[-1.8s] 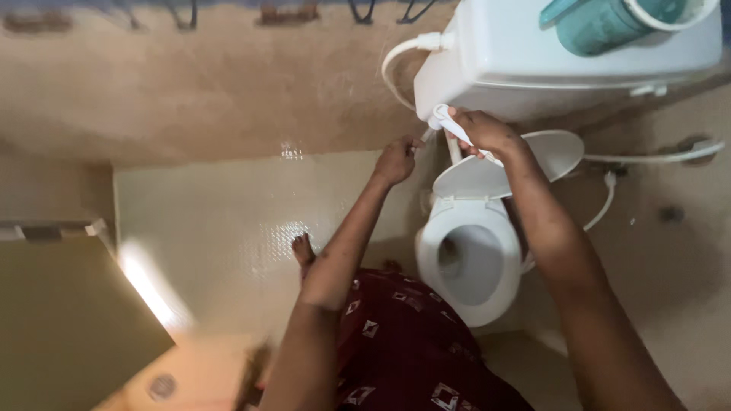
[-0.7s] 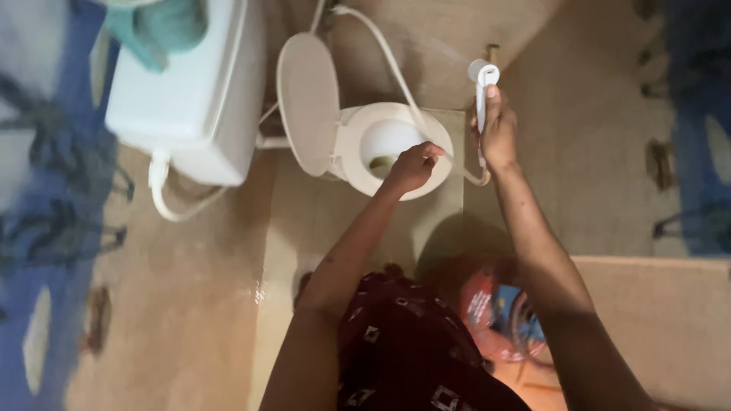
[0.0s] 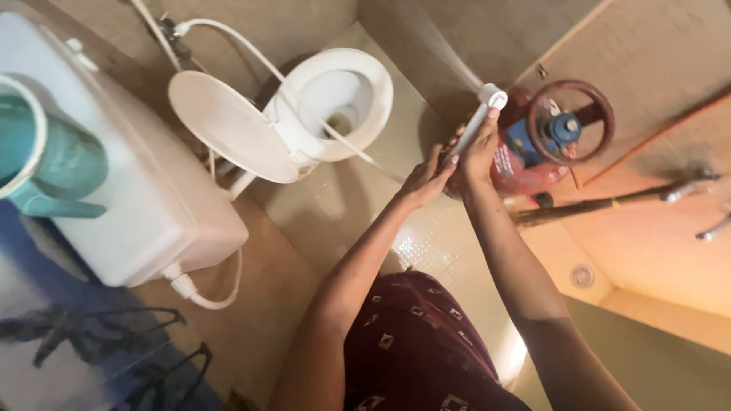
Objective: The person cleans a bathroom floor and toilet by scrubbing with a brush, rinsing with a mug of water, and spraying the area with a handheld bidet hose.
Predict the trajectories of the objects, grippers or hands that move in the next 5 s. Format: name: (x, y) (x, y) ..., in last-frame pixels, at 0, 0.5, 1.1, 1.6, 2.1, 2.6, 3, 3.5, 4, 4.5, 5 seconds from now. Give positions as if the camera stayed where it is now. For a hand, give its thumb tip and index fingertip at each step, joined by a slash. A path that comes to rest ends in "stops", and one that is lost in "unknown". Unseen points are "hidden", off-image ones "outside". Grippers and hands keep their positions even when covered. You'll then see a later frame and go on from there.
white handheld bidet sprayer with hose: (479, 118) (459, 175) (442, 164) (399, 148) (358, 138) (378, 146) (398, 143) (414, 148) (400, 108) (441, 96) (448, 106)
red gas cylinder: (523, 154) (523, 154) (523, 154) (523, 154) (523, 154) (523, 154) (523, 154) (523, 154) (523, 154) (523, 154) (527, 139)
left hand: (454, 159)/(445, 148) (443, 183)/(423, 166) (443, 166)/(435, 168) (407, 138)/(404, 150) (366, 124)/(367, 137) (385, 136)/(385, 151) (406, 132)/(407, 149) (419, 139)/(419, 155) (400, 97)/(404, 113) (439, 90)/(439, 102) (446, 102)/(443, 116)
right hand: (496, 113)/(474, 118) (462, 176)/(449, 182) (437, 171)/(431, 167) (400, 150)/(397, 153) (454, 185)/(458, 186) (516, 216)/(510, 218) (518, 228)/(513, 228) (524, 246)/(519, 245) (508, 216)/(501, 213) (553, 164)/(562, 160) (536, 158)/(553, 153)

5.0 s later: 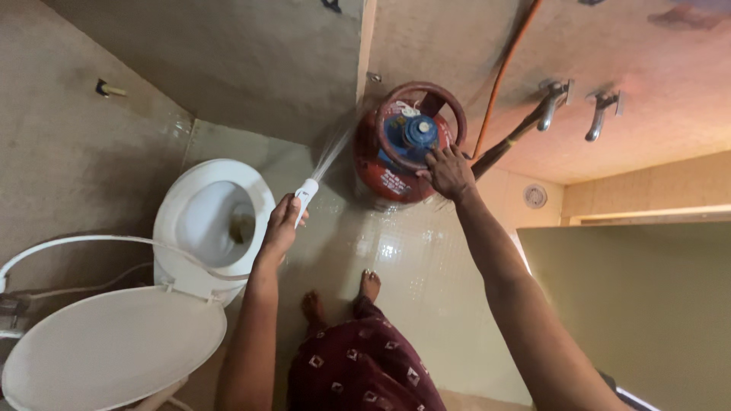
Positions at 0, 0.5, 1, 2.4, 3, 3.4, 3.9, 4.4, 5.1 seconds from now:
white handheld bidet sprayer with hose: (303, 199) (287, 202) (272, 192) (280, 215) (269, 215) (271, 219) (324, 246) (387, 269) (391, 279)
red gas cylinder: (402, 151) (408, 167) (411, 171) stops
left hand: (297, 200)/(305, 207) (280, 199)/(291, 209) (262, 197)/(278, 198) (276, 215)/(279, 222) (264, 216)/(270, 222) (267, 218)/(273, 226) (320, 243)/(324, 250) (383, 271)/(384, 264) (389, 276)/(391, 278)
right hand: (416, 175)/(428, 160) (401, 187)/(419, 183) (403, 188)/(422, 181) (376, 212)/(386, 206) (369, 211)/(380, 204) (371, 216)/(381, 209) (413, 254)/(420, 250) (445, 283)/(450, 281) (450, 286)/(452, 280)

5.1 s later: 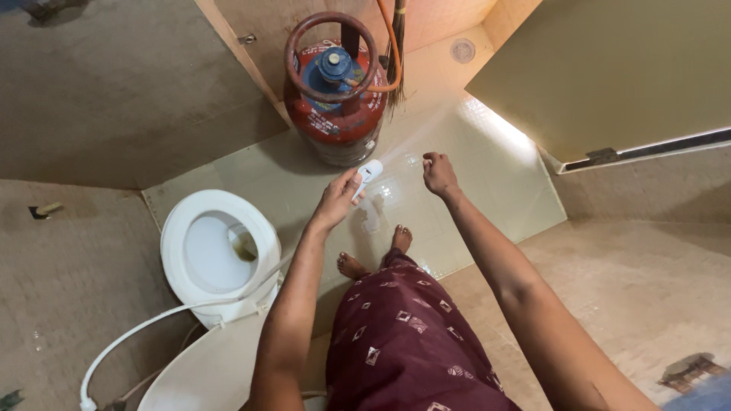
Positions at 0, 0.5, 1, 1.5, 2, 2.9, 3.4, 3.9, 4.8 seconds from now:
white handheld bidet sprayer with hose: (364, 178) (377, 186) (385, 186) (367, 173) (364, 180) (362, 152) (358, 147) (290, 122) (288, 125)
left hand: (360, 175)/(366, 179) (372, 179)/(382, 189) (384, 171)/(395, 186) (369, 161)/(375, 177) (367, 168)/(373, 185) (364, 153)/(357, 154) (355, 153)/(358, 148) (276, 130)/(300, 125) (265, 127)/(297, 130)
right hand: (426, 161)/(426, 156) (446, 166)/(451, 158) (482, 204)/(485, 203) (459, 230)/(464, 229) (447, 229)/(453, 225) (438, 202)/(443, 199) (415, 175)/(418, 173) (415, 153)/(418, 152) (402, 157)/(406, 154)

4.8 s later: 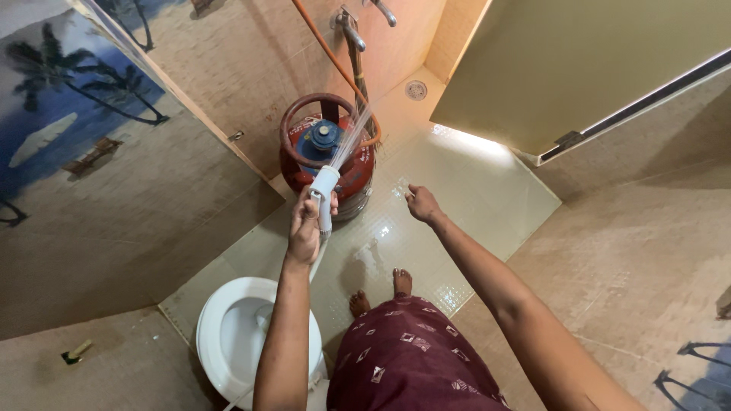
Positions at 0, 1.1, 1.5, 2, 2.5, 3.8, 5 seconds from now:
white handheld bidet sprayer with hose: (323, 194) (249, 214) (236, 227) (261, 224) (340, 200) (412, 210) (410, 208)
left hand: (307, 202)/(329, 196) (242, 226)/(258, 216) (230, 238)/(243, 224) (253, 233)/(267, 220) (325, 198)/(346, 202) (405, 191)/(424, 207) (407, 195)/(418, 208)
right hand: (407, 193)/(409, 189) (367, 178)/(368, 169) (323, 161)/(320, 152) (287, 156)/(278, 141) (395, 146)/(392, 136) (499, 209)/(496, 204) (506, 237)/(511, 236)

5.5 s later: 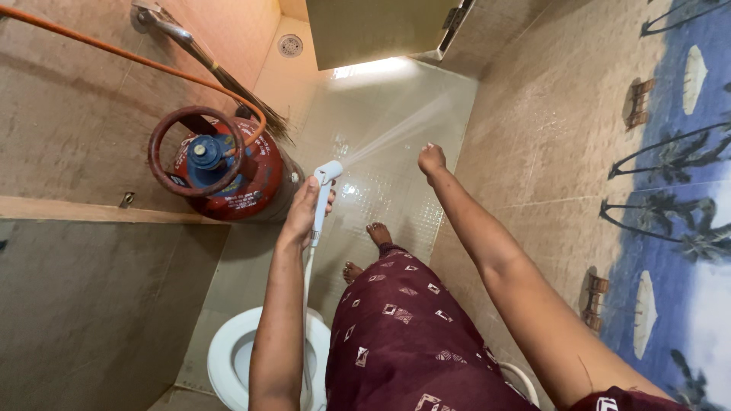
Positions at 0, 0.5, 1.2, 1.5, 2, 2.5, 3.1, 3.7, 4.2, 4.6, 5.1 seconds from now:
white handheld bidet sprayer with hose: (323, 186) (299, 188) (231, 206) (209, 216) (207, 286) (222, 341) (210, 351) (231, 368) (233, 338) (246, 357) (283, 382)
left hand: (313, 178)/(332, 183) (288, 182)/(307, 186) (220, 212)/(239, 209) (203, 224)/(222, 220) (204, 294)/(214, 283) (221, 352)/(232, 350) (272, 399)/(269, 388) (340, 379)/(335, 376) (353, 364)/(349, 360) (358, 374)/(352, 371) (361, 374)/(355, 371)
right hand: (423, 148)/(428, 143) (401, 142)/(405, 136) (331, 139)/(332, 133) (292, 151)/(292, 149) (228, 240)/(236, 250) (233, 327)/(242, 336) (189, 353)/(222, 349) (217, 382)/(240, 351) (219, 347)/(244, 319) (233, 366)/(262, 332) (271, 395)/(288, 363)

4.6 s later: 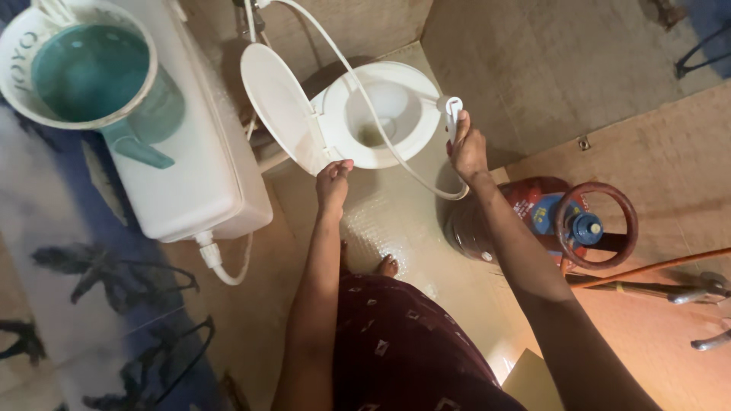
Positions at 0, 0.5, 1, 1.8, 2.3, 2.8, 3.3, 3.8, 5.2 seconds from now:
white handheld bidet sprayer with hose: (453, 120) (418, 126) (415, 123) (372, 157) (413, 107) (408, 77) (337, 4) outside outside
left hand: (346, 165)/(350, 163) (342, 166)/(347, 164) (344, 156)/(348, 154) (345, 155)/(346, 152) (353, 134)/(357, 132) (334, 45)/(334, 39) outside outside (296, 14)/(289, 6)
right hand: (464, 110)/(451, 142) (426, 113)/(420, 139) (425, 110)/(418, 137) (375, 143)/(383, 163) (425, 101)/(404, 122) (423, 63)/(403, 92) outside/(348, 21) outside outside

